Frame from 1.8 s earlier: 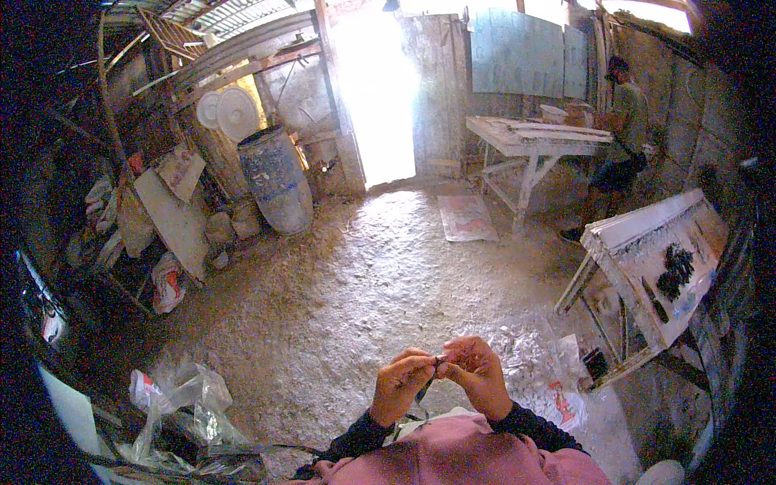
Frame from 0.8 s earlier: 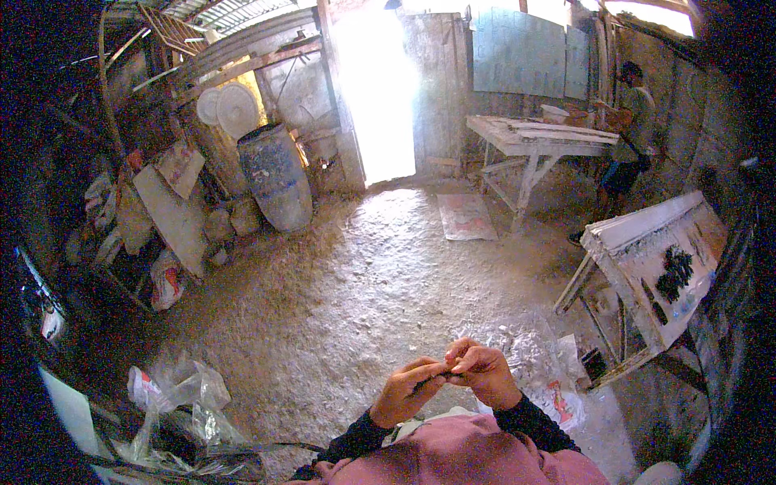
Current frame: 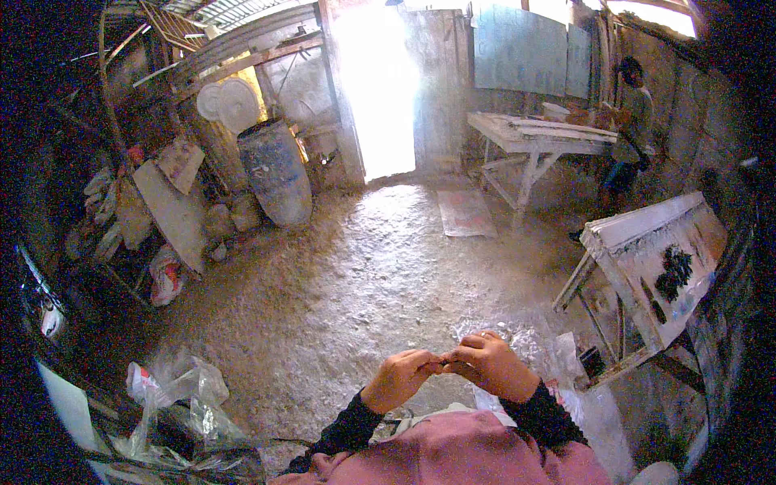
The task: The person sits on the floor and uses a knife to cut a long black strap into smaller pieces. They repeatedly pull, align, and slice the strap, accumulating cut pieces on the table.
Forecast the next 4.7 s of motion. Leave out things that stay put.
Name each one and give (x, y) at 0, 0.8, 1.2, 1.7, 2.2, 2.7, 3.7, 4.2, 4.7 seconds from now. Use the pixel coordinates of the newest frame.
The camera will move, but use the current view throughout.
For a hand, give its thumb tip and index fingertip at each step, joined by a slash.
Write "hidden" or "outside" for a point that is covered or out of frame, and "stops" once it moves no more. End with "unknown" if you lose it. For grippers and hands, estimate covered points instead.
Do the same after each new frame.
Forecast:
long black strap: (444, 361) (492, 307) (478, 285) (420, 328) (397, 303) (415, 291) (484, 324) stops
left hand: (436, 368)/(439, 356) (350, 334)/(358, 332) (362, 327)/(371, 337) (420, 335)/(433, 328) (413, 335)/(421, 319) (409, 335)/(425, 325) (439, 361)/(438, 354) (429, 352)/(428, 347) (425, 348)/(429, 354)
right hand: (449, 370)/(450, 358) (637, 274)/(635, 261) (616, 262)/(609, 247) (439, 332)/(437, 335) (432, 345)/(430, 345) (426, 356)/(431, 355) (532, 283)/(536, 271) (549, 301)/(548, 289) (553, 280)/(544, 279)

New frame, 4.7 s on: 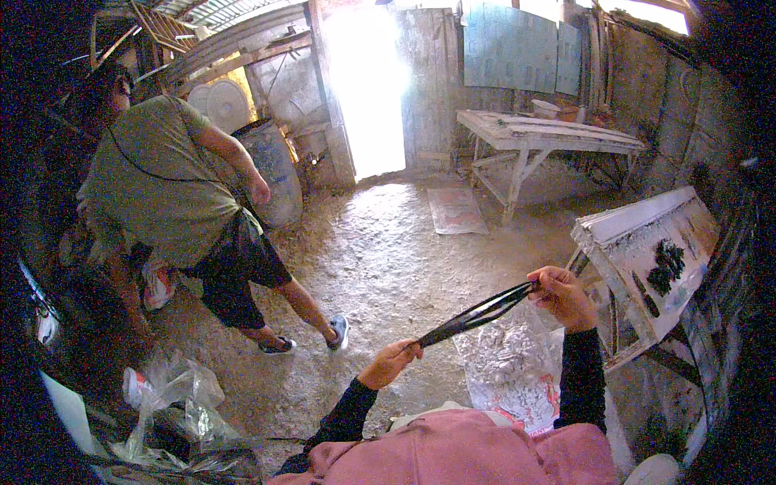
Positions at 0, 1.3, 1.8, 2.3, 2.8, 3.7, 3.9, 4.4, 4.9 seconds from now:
long black strap: (477, 316) (384, 321) (387, 325) (468, 340) (524, 367) (673, 399) (691, 386) (688, 361) (666, 337)
left hand: (416, 346)/(421, 352) (399, 339)/(407, 333) (397, 347)/(411, 343) (400, 348)/(409, 352) (455, 391)/(457, 392) (651, 410)/(658, 377) (694, 385)/(693, 368) (691, 362)/(686, 371) (668, 338)/(665, 347)
right hand: (544, 275)/(535, 275) (413, 371)/(407, 365) (418, 380)/(412, 371) (546, 322)/(542, 314) (578, 354)/(581, 339) (697, 380)/(699, 375) (700, 376)/(703, 370) (699, 353)/(702, 345) (681, 337)/(677, 332)

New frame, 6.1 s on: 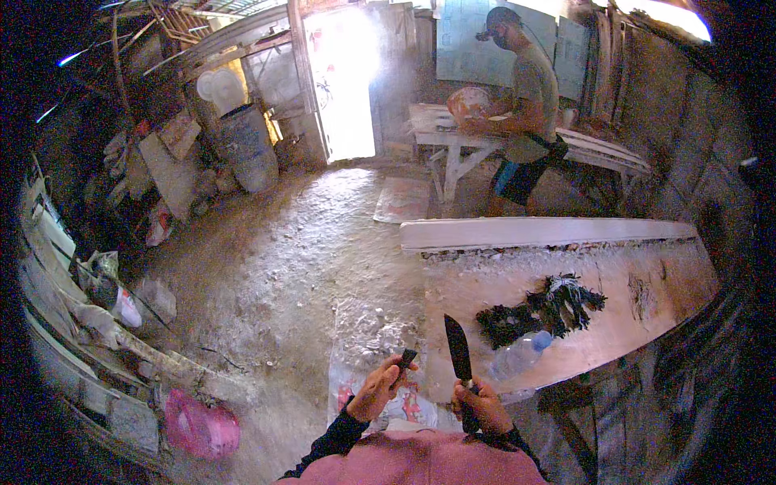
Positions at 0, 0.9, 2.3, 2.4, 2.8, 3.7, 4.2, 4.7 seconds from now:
long black strap: (404, 365) (416, 368) (402, 358) (393, 355) (391, 351) (417, 370) (428, 376) (364, 391)
dark-bladed knife: (462, 367) (476, 328) (453, 355) (455, 348) (438, 357) (442, 356) (436, 355) (555, 304)
left hand: (396, 366)/(412, 364) (404, 386)/(406, 365) (401, 376)/(412, 372) (392, 376)/(411, 373) (389, 371)/(403, 368) (405, 391)/(414, 386) (412, 401)/(422, 388) (355, 402)/(363, 399)
right hand: (455, 388)/(457, 390) (443, 368)/(458, 354) (457, 376)/(443, 375) (465, 364)/(453, 371) (454, 380)/(467, 369) (457, 380)/(473, 365) (453, 375)/(466, 363) (532, 335)/(543, 333)

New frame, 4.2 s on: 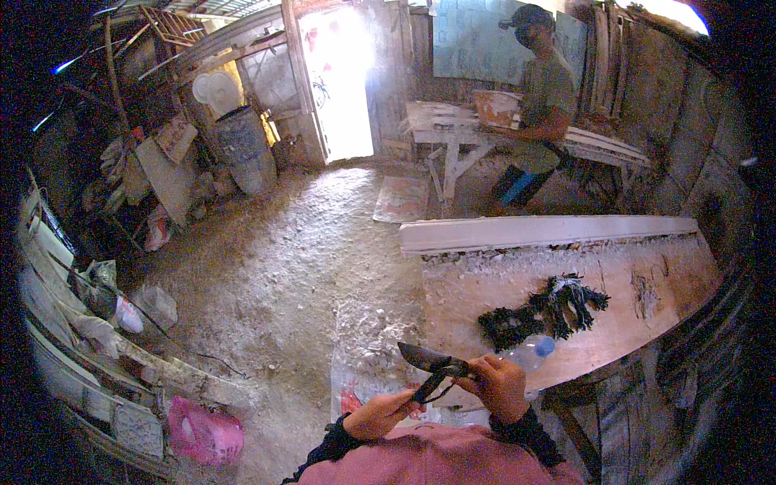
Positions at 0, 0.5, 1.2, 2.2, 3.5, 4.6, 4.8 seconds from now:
long black strap: (432, 383) (366, 400) (393, 352) (425, 372) (363, 409) (379, 353) (388, 350)
dark-bladed knife: (439, 363) (560, 309) (436, 367) (431, 360) (458, 345) (455, 351) (455, 351)
left hand: (416, 408)/(426, 395) (358, 411)/(366, 407) (386, 381)/(384, 373) (396, 399)/(408, 384) (359, 387)/(366, 380) (430, 393)/(434, 385) (431, 395)/(431, 386)
right hand: (457, 383)/(470, 370) (537, 341)/(548, 338) (450, 390)/(466, 379) (446, 378)/(463, 370) (457, 370)/(468, 359) (410, 366)/(394, 359) (414, 356)/(396, 350)

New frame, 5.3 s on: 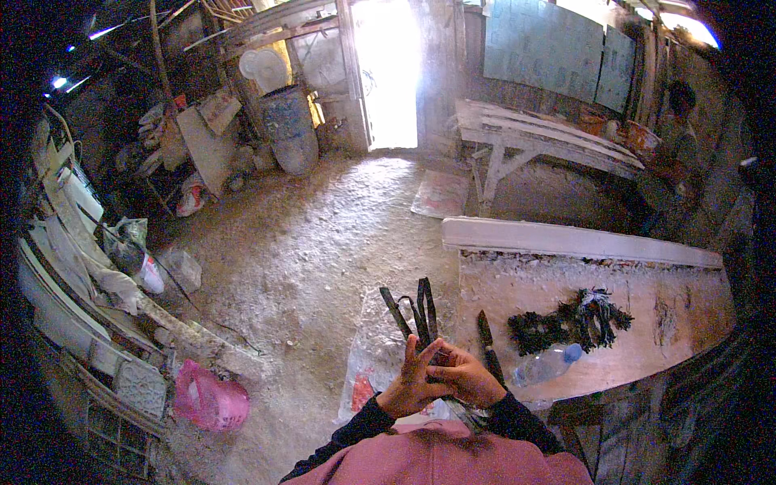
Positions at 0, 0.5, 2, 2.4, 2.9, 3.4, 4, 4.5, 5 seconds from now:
long black strap: (422, 330) (440, 344) (390, 333) (390, 328) (420, 355) (427, 356) (391, 334) (398, 324) (394, 337)
dark-bladed knife: (489, 347) (489, 347) (470, 337) (440, 348) (447, 327) (435, 316) (420, 336) (409, 328) (422, 320)
left hand: (441, 392)/(449, 389) (441, 387)/(440, 355) (382, 346)/(401, 358) (384, 339)/(396, 355) (416, 368)/(418, 368) (417, 370)/(414, 367) (386, 345)/(385, 341) (386, 338)/(386, 356) (387, 348)/(386, 349)
right hand: (431, 367)/(419, 351) (437, 356)/(428, 344) (473, 372)/(482, 350) (458, 384)/(463, 366) (463, 363)/(468, 348) (449, 352)/(452, 339) (435, 378)/(438, 360) (423, 372)/(427, 356) (434, 360)/(439, 347)

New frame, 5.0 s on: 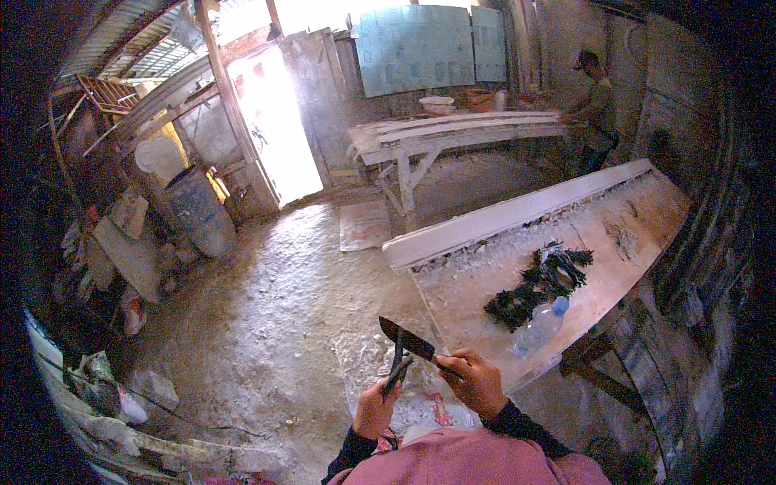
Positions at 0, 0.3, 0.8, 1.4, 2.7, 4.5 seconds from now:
long black strap: (395, 372) (419, 382) (411, 371) (552, 369) (607, 287) (601, 256)
dark-bladed knife: (417, 346) (480, 304) (481, 325) (488, 327) stops
left hand: (395, 386)/(393, 387) (411, 401)/(410, 402) (395, 388)/(408, 397) (554, 384)/(557, 388) (621, 304)/(618, 303) (594, 279)/(591, 281)
right hand: (444, 374)/(443, 362) (478, 332)/(483, 318) (484, 351)/(485, 338) (549, 409)/(543, 406) (619, 319)/(613, 317) (617, 267)/(613, 266)

